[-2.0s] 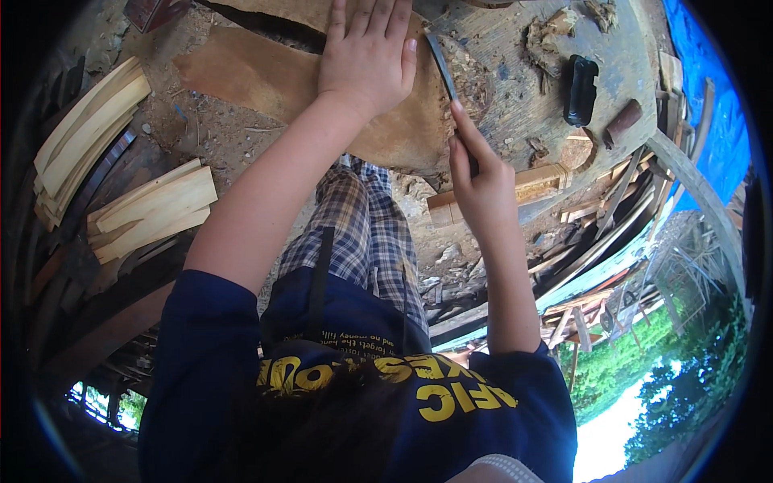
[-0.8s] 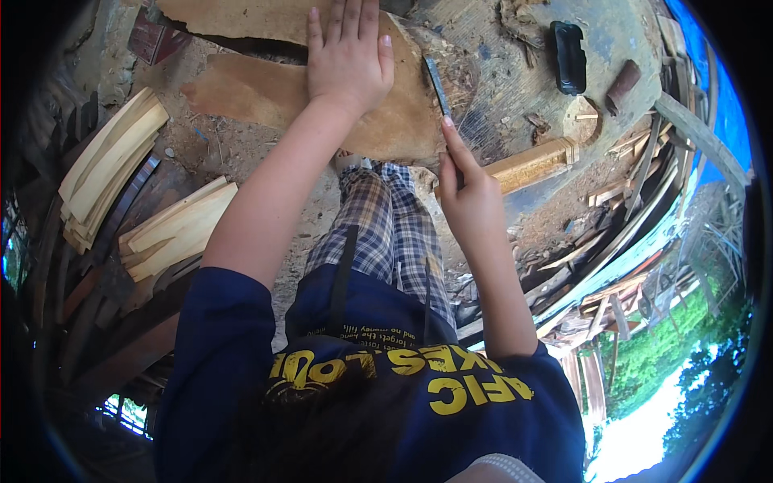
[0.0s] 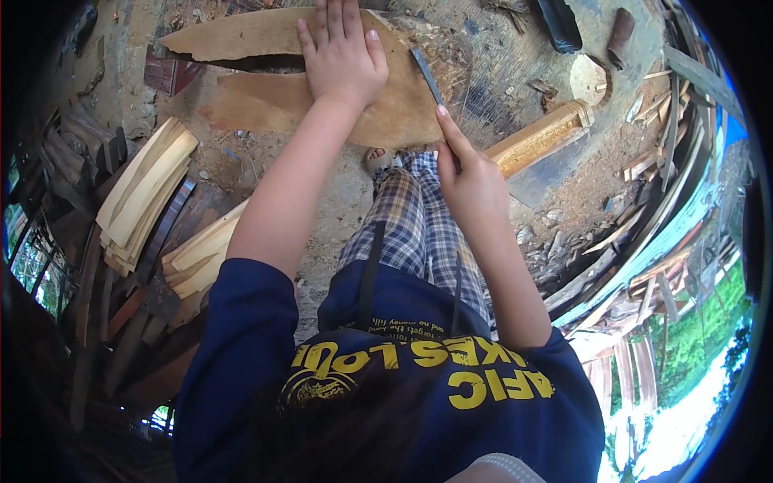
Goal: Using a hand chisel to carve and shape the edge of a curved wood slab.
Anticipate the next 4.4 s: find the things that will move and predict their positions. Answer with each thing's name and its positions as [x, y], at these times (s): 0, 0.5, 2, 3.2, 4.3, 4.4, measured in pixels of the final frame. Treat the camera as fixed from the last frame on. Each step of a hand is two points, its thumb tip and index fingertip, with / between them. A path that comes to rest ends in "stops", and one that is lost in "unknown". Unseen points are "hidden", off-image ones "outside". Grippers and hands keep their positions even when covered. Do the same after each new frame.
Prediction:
steel chisel with wooden handle: [440, 106] [453, 119] [427, 107] [447, 90] [460, 105] [439, 143]
right hand: [443, 146]/[441, 109] [446, 154]/[449, 118] [405, 144]/[421, 116] [420, 128]/[450, 97] [434, 138]/[457, 110] [415, 171]/[439, 140]

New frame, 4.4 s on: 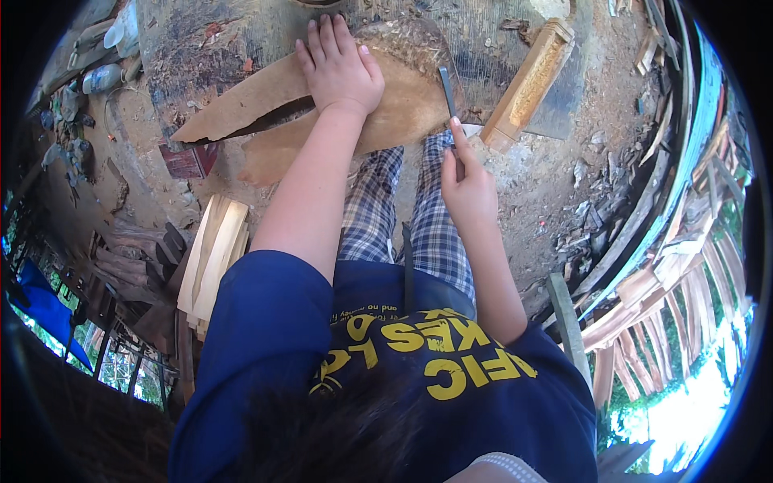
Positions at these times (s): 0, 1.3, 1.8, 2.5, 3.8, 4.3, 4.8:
steel chisel with wooden handle: [454, 117] [460, 80] [456, 135] [452, 129] [416, 107] [411, 122] [433, 113]
right hand: [446, 150]/[453, 115] [455, 121]/[460, 89] [451, 172]/[456, 138] [446, 166]/[452, 131] [383, 147]/[417, 113] [382, 164]/[413, 127] [400, 146]/[433, 115]

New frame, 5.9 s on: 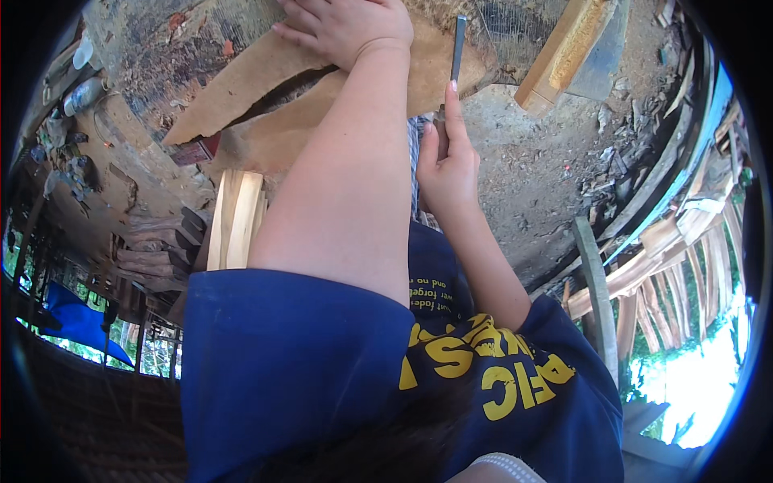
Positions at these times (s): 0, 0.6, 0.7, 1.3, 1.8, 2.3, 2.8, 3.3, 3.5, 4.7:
steel chisel with wooden handle: [453, 82] [453, 59] [452, 64] [453, 74] [467, 100] [481, 115] [472, 97] hidden hidden outside
right hand: [428, 133]/[453, 87] [428, 105]/[457, 64] [426, 113]/[456, 71] [424, 122]/[456, 79] [447, 133]/[470, 98] [474, 144]/[496, 107] [476, 92]/[508, 37] [451, 200]/[445, 192] [439, 230]/[424, 232] [355, 100]/[344, 98]

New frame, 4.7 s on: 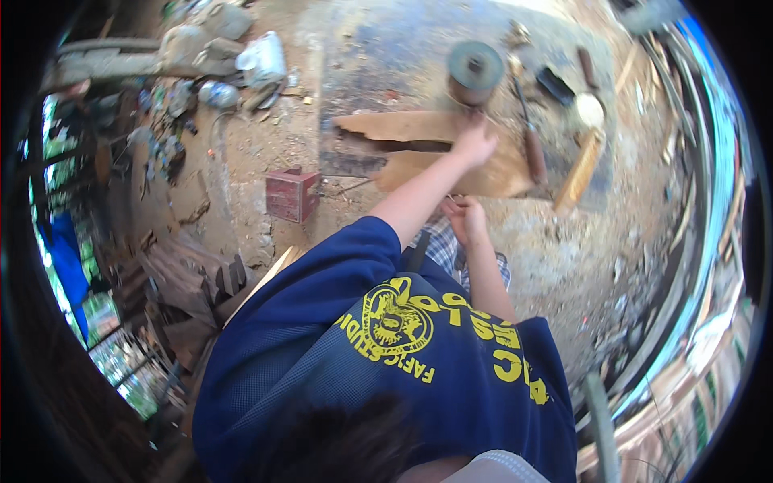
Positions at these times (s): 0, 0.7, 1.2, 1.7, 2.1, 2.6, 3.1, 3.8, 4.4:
left hand: [498, 138]/[480, 116] [619, 274]/[648, 252] [412, 248]/[409, 236] [408, 350]/[413, 338] [401, 339]/[407, 329] [385, 317]/[396, 316] [385, 315]/[394, 308] [355, 252]/[354, 260] [428, 221]/[416, 226]
right hand: [462, 198]/[455, 196] [596, 227]/[577, 204] [590, 245]/[574, 240] [552, 220]/[538, 220] [553, 256]/[542, 254] [557, 338]/[550, 335] [549, 368]/[542, 367] [538, 342]/[532, 345] [513, 266]/[504, 272]

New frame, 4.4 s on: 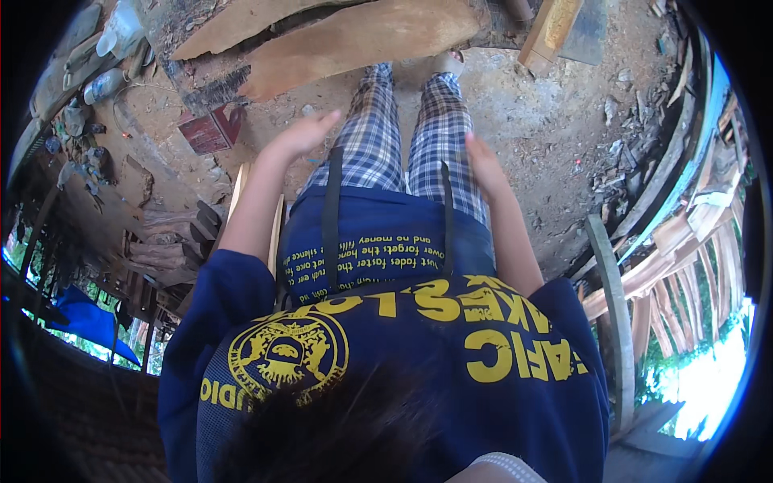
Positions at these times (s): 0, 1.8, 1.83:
steel chisel with wooden handle: [517, 7] [474, 103] [474, 105]
left hand: [336, 110]/[328, 116] outside outside
right hand: [474, 135]/[466, 139] [466, 128]/[483, 96] [465, 129]/[483, 97]

